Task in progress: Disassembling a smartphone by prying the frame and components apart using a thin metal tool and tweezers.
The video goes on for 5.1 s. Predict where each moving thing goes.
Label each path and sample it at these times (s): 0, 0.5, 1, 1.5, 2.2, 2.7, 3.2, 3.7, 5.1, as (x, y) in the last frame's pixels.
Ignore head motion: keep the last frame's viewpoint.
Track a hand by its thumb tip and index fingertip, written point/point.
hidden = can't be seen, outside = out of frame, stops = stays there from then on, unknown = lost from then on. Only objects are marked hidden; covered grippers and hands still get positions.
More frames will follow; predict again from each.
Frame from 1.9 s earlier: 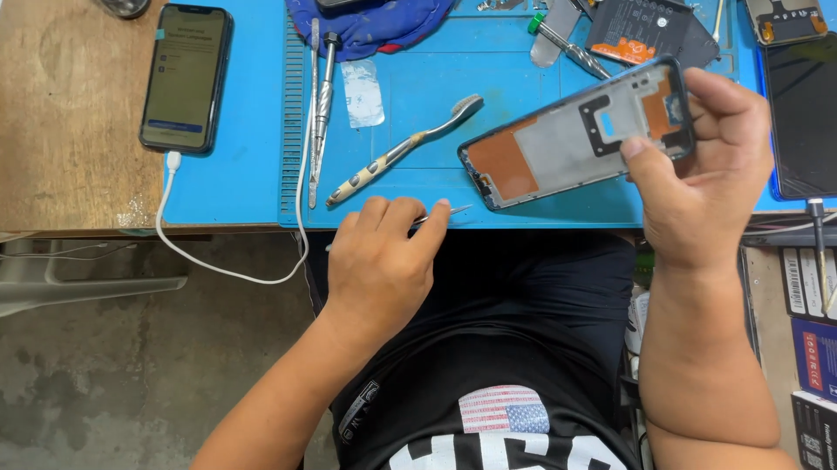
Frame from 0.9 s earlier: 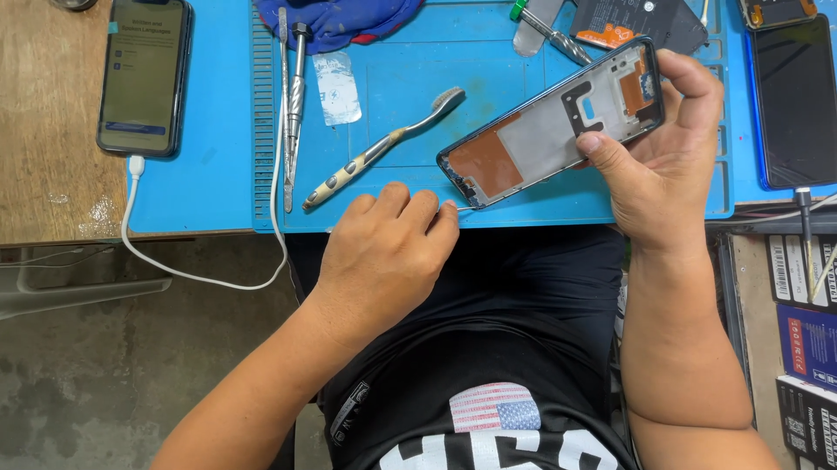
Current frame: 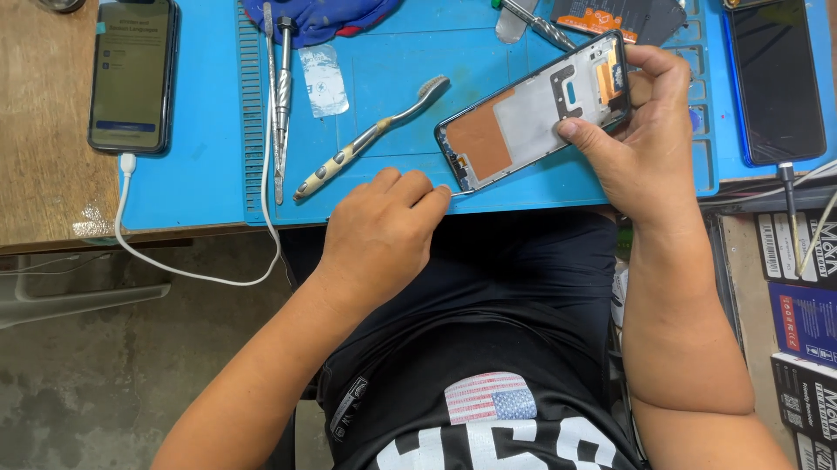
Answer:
smartphone frame with copper and silver panels: (534, 114) (539, 114) (537, 113) (540, 117) (540, 117) (540, 118) (549, 137) (549, 137) (541, 134)
thin metal tweezers: (455, 195) (456, 192) (459, 195) (466, 197) (459, 198) (463, 196) (463, 199) (461, 193) (420, 191)
left hand: (425, 199)/(438, 196) (411, 189)/(427, 201) (407, 202)/(423, 217) (413, 211)/(428, 224) (406, 210)/(423, 224) (401, 215)/(423, 225) (398, 215)/(423, 227) (399, 211)/(423, 225) (391, 198)/(443, 185)
right hand: (560, 122)/(624, 56) (562, 124)/(627, 56) (562, 125)/(627, 54) (565, 127)/(634, 60) (564, 129)/(633, 62) (566, 132)/(643, 50) (576, 165)/(654, 67) (567, 164)/(652, 76) (562, 164)/(634, 72)

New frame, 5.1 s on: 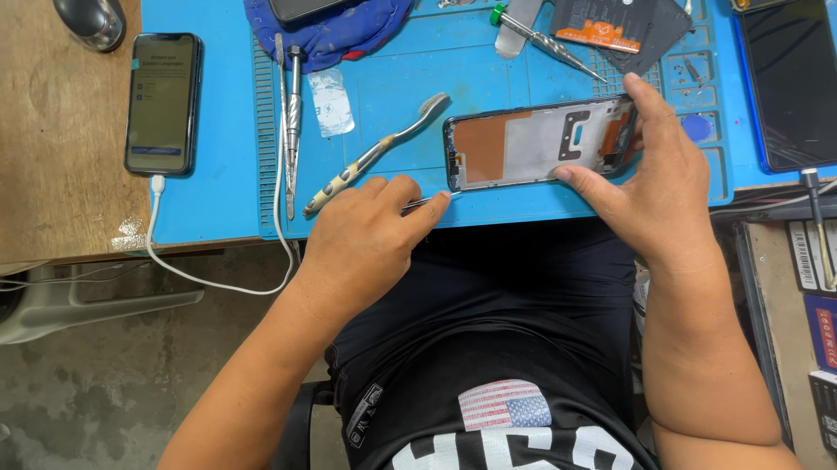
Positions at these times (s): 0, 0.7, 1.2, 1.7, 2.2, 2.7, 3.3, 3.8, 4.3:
smartphone frame with copper and silver panels: (540, 144) (542, 145) (542, 144) (541, 145) (541, 145) (540, 144) (553, 181) (551, 185) (541, 164)
thin metal tweezers: (418, 202) (439, 196) (431, 195) (451, 195) (452, 193) (457, 194) (456, 199) (459, 202) (443, 196)
left hand: (391, 210)/(440, 197) (415, 205)/(431, 201) (415, 203)/(451, 195) (401, 204)/(433, 198) (406, 203)/(436, 197) (410, 207)/(432, 200) (402, 214)/(422, 223) (407, 216)/(423, 227) (398, 200)/(422, 204)
right hand: (562, 173)/(632, 80) (562, 176)/(633, 82) (562, 174)/(630, 80) (561, 175)/(630, 82) (562, 175)/(630, 80) (559, 173)/(629, 79) (573, 220)/(650, 156) (568, 228)/(634, 173) (571, 191)/(631, 121)

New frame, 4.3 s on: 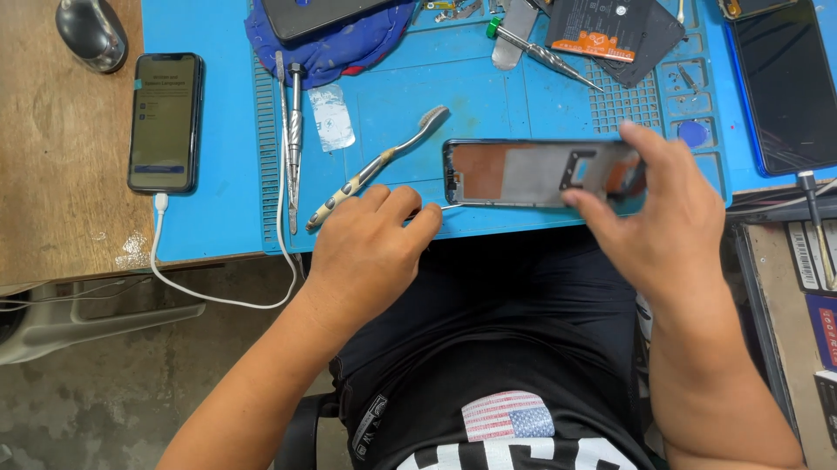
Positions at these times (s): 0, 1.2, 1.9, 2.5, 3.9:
smartphone frame with copper and silver panels: (541, 174) (530, 156) stops
thin metal tweezers: (446, 208) (451, 203) (458, 203) (469, 201) (466, 200)
left hand: (401, 213)/(425, 216) (413, 204)/(428, 214) (419, 204)/(431, 218) stops
right hand: (572, 199)/(628, 130) (561, 173)/(605, 93) (560, 172)/(605, 93) (559, 172)/(603, 92) (559, 170)/(597, 88)

